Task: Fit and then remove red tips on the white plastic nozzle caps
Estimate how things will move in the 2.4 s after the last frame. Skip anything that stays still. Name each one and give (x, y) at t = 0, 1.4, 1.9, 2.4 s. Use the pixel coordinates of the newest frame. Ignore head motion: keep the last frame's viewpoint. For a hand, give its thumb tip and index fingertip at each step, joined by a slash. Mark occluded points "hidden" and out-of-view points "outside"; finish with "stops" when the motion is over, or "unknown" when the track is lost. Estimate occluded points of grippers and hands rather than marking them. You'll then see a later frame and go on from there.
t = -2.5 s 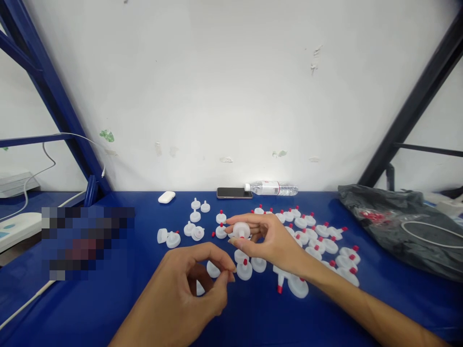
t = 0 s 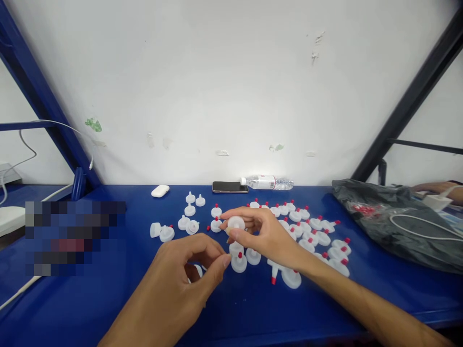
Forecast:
left hand: (232, 254)/(226, 277) (236, 280)/(249, 278) (229, 321)/(273, 283) (240, 328)/(265, 310)

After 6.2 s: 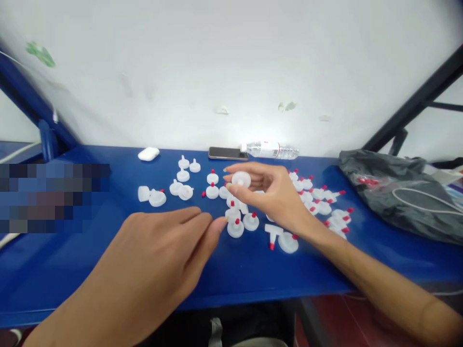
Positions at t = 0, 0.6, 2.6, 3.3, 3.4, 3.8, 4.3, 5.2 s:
white plastic nozzle cap: (241, 180) (235, 184) (215, 211) stops
white plastic nozzle cap: (157, 199) hidden hidden (167, 196) (168, 195) (156, 184) (172, 180) (221, 173)
small red tip: (204, 194) (204, 194) hidden (164, 174) (162, 178) hidden hidden hidden
left hand: (211, 221)/(195, 242) (152, 189)/(161, 184) unknown
right hand: (229, 190)/(226, 174) (223, 184)/(226, 191) (198, 196)/(197, 197) (165, 173)/(163, 177) (158, 177)/(160, 182) (153, 186)/(162, 178) (152, 186)/(143, 178) (214, 163)/(217, 169)

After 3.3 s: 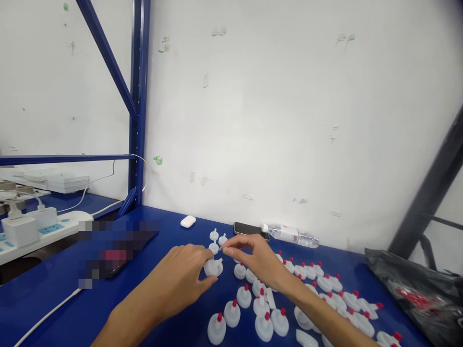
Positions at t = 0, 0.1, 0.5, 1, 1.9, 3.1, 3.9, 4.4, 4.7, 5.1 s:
white plastic nozzle cap: (213, 267) (214, 266) (217, 256) (235, 257) (253, 252) hidden hidden hidden hidden hidden
white plastic nozzle cap: (216, 267) (216, 267) (216, 267) (216, 267) (216, 267) (192, 287) (212, 265) (213, 260) (214, 256) (223, 254)
small red tip: hidden hidden hidden hidden hidden (217, 288) (224, 261) (226, 257) hidden hidden
left hand: (215, 277)/(215, 264) (216, 276)/(215, 267) (220, 263)/(224, 253) (237, 262)/(239, 243) (214, 285)/(225, 273) (191, 291)/(198, 286) (213, 270)/(219, 266) (214, 264)/(219, 261) (220, 258)/(225, 253) (228, 265)/(235, 246)
right hand: (225, 248)/(220, 251) (223, 252)/(220, 255) (226, 260)/(225, 253) (232, 261)/(218, 251) (248, 242)/(249, 248) (216, 291)/(215, 292) (224, 265)/(223, 265) (227, 262)/(228, 259) (233, 258)/(230, 253) (241, 256)/(230, 242)

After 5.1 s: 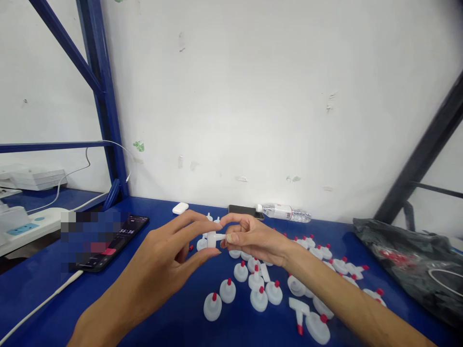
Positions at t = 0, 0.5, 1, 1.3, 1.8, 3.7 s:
white plastic nozzle cap: (212, 239) (227, 242) (228, 231) (223, 242) (220, 272) (223, 265)
small red tip: hidden hidden hidden hidden (220, 265) (224, 257)
small red tip: (191, 248) (191, 248) (191, 248) (191, 248) (191, 248) (216, 225)
left hand: (216, 250)/(222, 231) (223, 256)/(232, 240) (186, 238)/(188, 228) (184, 257)/(189, 245) (178, 253)/(183, 253) unknown
right hand: (229, 240)/(219, 227) (223, 264)/(201, 250) (218, 242)/(209, 237) (211, 259)/(214, 240) (214, 262)/(213, 265) (221, 229)/(214, 228)

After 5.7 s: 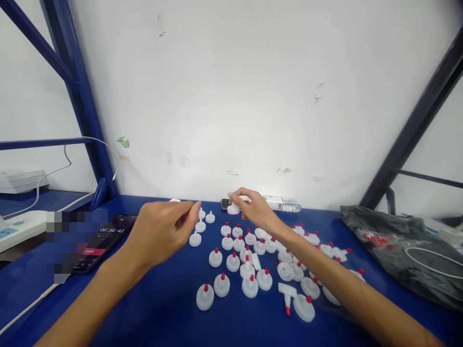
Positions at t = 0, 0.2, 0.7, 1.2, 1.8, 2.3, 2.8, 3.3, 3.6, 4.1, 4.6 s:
white plastic nozzle cap: (234, 208) (237, 213) (243, 224) stops
white nozzle cap with red tip: (255, 261) (255, 261) (255, 261) (255, 261) (265, 262) stops
small red tip: hidden hidden hidden hidden hidden hidden hidden hidden hidden (284, 236) (262, 231)
left hand: (198, 208)/(185, 228) (198, 199)/(189, 214) (207, 222)/(206, 224) (205, 222)/(206, 225) (204, 222)/(206, 225) (204, 223)/(206, 225) (203, 222)/(206, 224) (203, 222)/(206, 225) (203, 222)/(206, 225) (205, 223)/(206, 224) (196, 243)/(191, 236)
right hand: (230, 195)/(233, 205) (232, 203)/(234, 209) (243, 216)/(242, 218) (252, 232)/(252, 227) (267, 265)/(259, 260) (263, 233)/(259, 232) (266, 240)/(260, 231) (286, 237)/(282, 238) (281, 237)/(275, 236) (284, 243)/(279, 241) (258, 216)/(255, 219)

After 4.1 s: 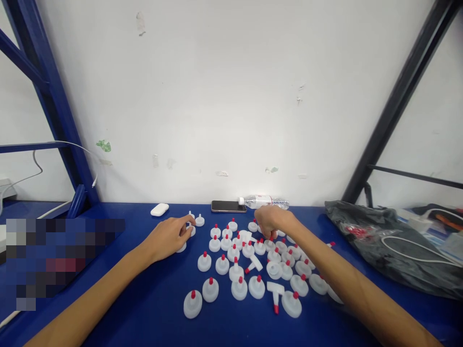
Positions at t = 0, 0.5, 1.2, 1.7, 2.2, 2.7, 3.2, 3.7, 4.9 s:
white plastic nozzle cap: (182, 247) (179, 244) (200, 225) (203, 227) (205, 227) (231, 202) hidden hidden hidden
small red tip: (273, 235) (251, 231) (207, 222) (209, 224) (217, 214) (223, 206) hidden hidden hidden
left hand: (193, 227)/(195, 227) (184, 248)/(179, 242) (206, 231)/(206, 220) (207, 234)/(207, 221) (206, 231)/(207, 216) (196, 220)/(200, 208) (194, 219)/(199, 212) (194, 220)/(199, 213) (192, 222)/(190, 217)
right hand: (273, 242)/(268, 240) (247, 216)/(244, 220) (206, 224)/(206, 223) (206, 226)/(205, 224) (203, 238)/(194, 228) (226, 210)/(221, 200) (258, 238)/(262, 234) (259, 247)/(261, 242) (246, 230)/(247, 235)

